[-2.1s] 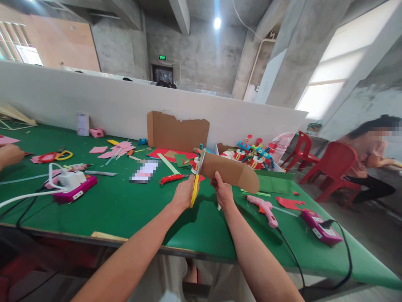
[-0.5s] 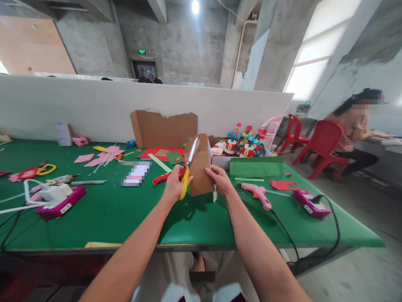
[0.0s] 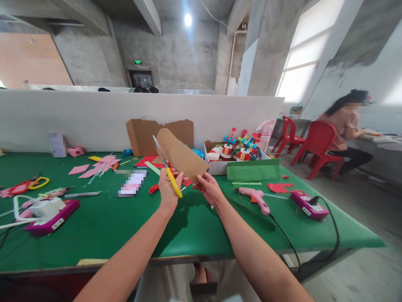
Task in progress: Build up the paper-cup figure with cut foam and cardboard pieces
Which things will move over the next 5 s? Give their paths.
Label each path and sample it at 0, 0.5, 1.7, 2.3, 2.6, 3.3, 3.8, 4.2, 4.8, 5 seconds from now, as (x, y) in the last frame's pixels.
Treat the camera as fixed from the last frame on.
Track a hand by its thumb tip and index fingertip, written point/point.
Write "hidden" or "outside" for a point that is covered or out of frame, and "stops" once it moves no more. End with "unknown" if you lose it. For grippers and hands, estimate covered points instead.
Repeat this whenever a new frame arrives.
yellow and red handled scissors: (168, 168) (193, 182) stops
cardboard flap with rounded end: (181, 157) (229, 144) (191, 149) (190, 148) (190, 148) (193, 146) (198, 151) (198, 149) (199, 148) (196, 151)
left hand: (182, 170)/(174, 171) (190, 188)/(188, 187) (189, 189)/(186, 185) (189, 189)/(187, 184) (188, 189)/(186, 185) (189, 191)/(188, 186) stops
right hand: (199, 175)/(197, 173) (228, 163)/(229, 166) (208, 169)/(208, 169) (206, 169)/(206, 171) (206, 169)/(206, 171) (208, 168)/(208, 170) (212, 167)/(210, 168) (214, 166)/(211, 165) (214, 166)/(212, 167) (211, 167)/(209, 169)

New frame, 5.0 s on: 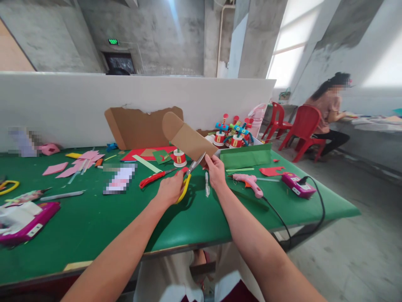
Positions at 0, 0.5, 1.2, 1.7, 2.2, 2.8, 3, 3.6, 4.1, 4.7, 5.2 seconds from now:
yellow and red handled scissors: (189, 173) (188, 172) (189, 172) (188, 171) (187, 172) (186, 172) (185, 172) (187, 171) (180, 171) (165, 163) (182, 167)
cardboard flap with rounded end: (188, 138) (178, 143) (179, 143) (180, 143) (181, 145) (170, 150) (169, 149) (169, 147) (187, 177) stops
small cardboard strip: hidden hidden hidden hidden hidden (195, 163) (194, 163) (197, 162) (207, 157) (185, 172) (204, 156)
left hand: (185, 181)/(181, 178) (185, 180)/(181, 177) (187, 179)/(182, 176) (184, 180)/(181, 175) (184, 180)/(179, 177) (179, 181)/(178, 175) (178, 180)/(177, 174) (178, 180)/(179, 173) (178, 175)/(176, 172) (178, 169)/(171, 168) (186, 174)/(183, 170)
right hand: (205, 155)/(203, 157) (199, 158)/(197, 161) (200, 158)/(198, 160) (200, 158)/(198, 162) (198, 160)/(198, 165) (191, 164)/(194, 171) (191, 164)/(194, 171) (193, 162)/(194, 168) (205, 155)/(205, 158) (187, 172)/(190, 167) (197, 160)/(197, 159)

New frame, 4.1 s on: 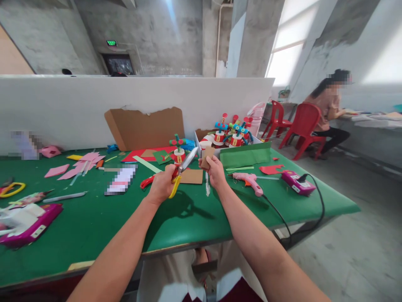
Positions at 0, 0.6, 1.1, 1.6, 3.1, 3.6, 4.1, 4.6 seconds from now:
yellow and red handled scissors: (180, 171) (166, 163) (182, 167) (187, 174) stops
small cardboard strip: (207, 157) (185, 172) (204, 156) (210, 151) (208, 151) (208, 150) (208, 152) (204, 155)
left hand: (178, 174)/(176, 172) (178, 168)/(171, 168) (186, 174)/(183, 170) (182, 181)/(181, 176) stops
right hand: (205, 155)/(205, 157) (188, 171)/(190, 167) (197, 160)/(197, 158) (203, 156)/(204, 154) (200, 158)/(201, 156) (200, 157)/(202, 156) (203, 155)/(205, 154) (201, 157)/(203, 161)

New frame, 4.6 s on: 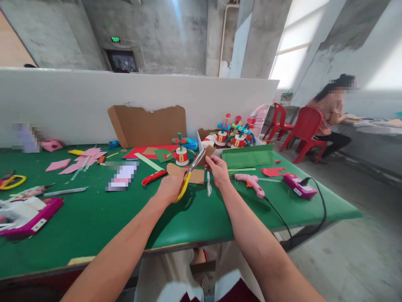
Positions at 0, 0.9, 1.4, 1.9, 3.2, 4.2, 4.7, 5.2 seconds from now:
yellow and red handled scissors: (189, 172) (191, 172) (190, 171) (189, 172) (189, 171) (189, 172) (189, 172) (179, 165)
small cardboard strip: (207, 155) (207, 156) (201, 162) stops
left hand: (186, 180)/(184, 173) (187, 180)/(186, 174) (184, 180)/(184, 171) (182, 181)/(183, 172) (181, 181)/(182, 172) (181, 179)/(182, 172) (182, 179)/(182, 172) (180, 171)/(177, 167)

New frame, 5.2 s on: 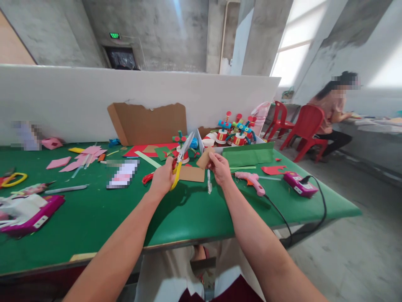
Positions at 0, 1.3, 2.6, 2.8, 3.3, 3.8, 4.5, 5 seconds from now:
yellow and red handled scissors: (180, 163) (189, 169) stops
left hand: (181, 169)/(178, 165) (189, 178)/(189, 172) (183, 179)/(183, 172) stops

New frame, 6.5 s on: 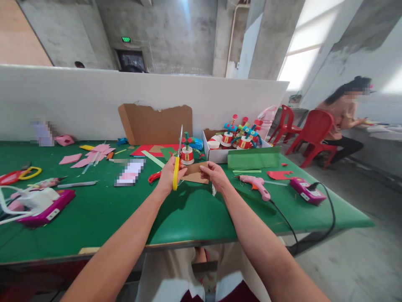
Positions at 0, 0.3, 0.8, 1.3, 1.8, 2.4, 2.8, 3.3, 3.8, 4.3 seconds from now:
yellow and red handled scissors: (178, 160) (182, 161) (173, 158) (175, 158) (182, 163) (190, 167) (196, 171) stops
small cardboard strip: (195, 169) (197, 165) (195, 167) (196, 167) (198, 167) (207, 158) (216, 158) stops
left hand: (187, 168)/(182, 165) (193, 170)/(185, 167) (186, 162)/(180, 163) (187, 168)/(180, 164) (193, 174)/(186, 168) (193, 176)/(191, 172) (192, 179)/(190, 173) (190, 179)/(188, 173) stops
right hand: (200, 166)/(202, 168) (197, 166)/(198, 167) (195, 173)/(195, 172) (199, 167)/(202, 167) (205, 159)/(204, 166) (203, 163)/(205, 163) (211, 157)/(213, 160) (211, 155)/(212, 160) (212, 155)/(212, 159) (212, 156)/(215, 162)

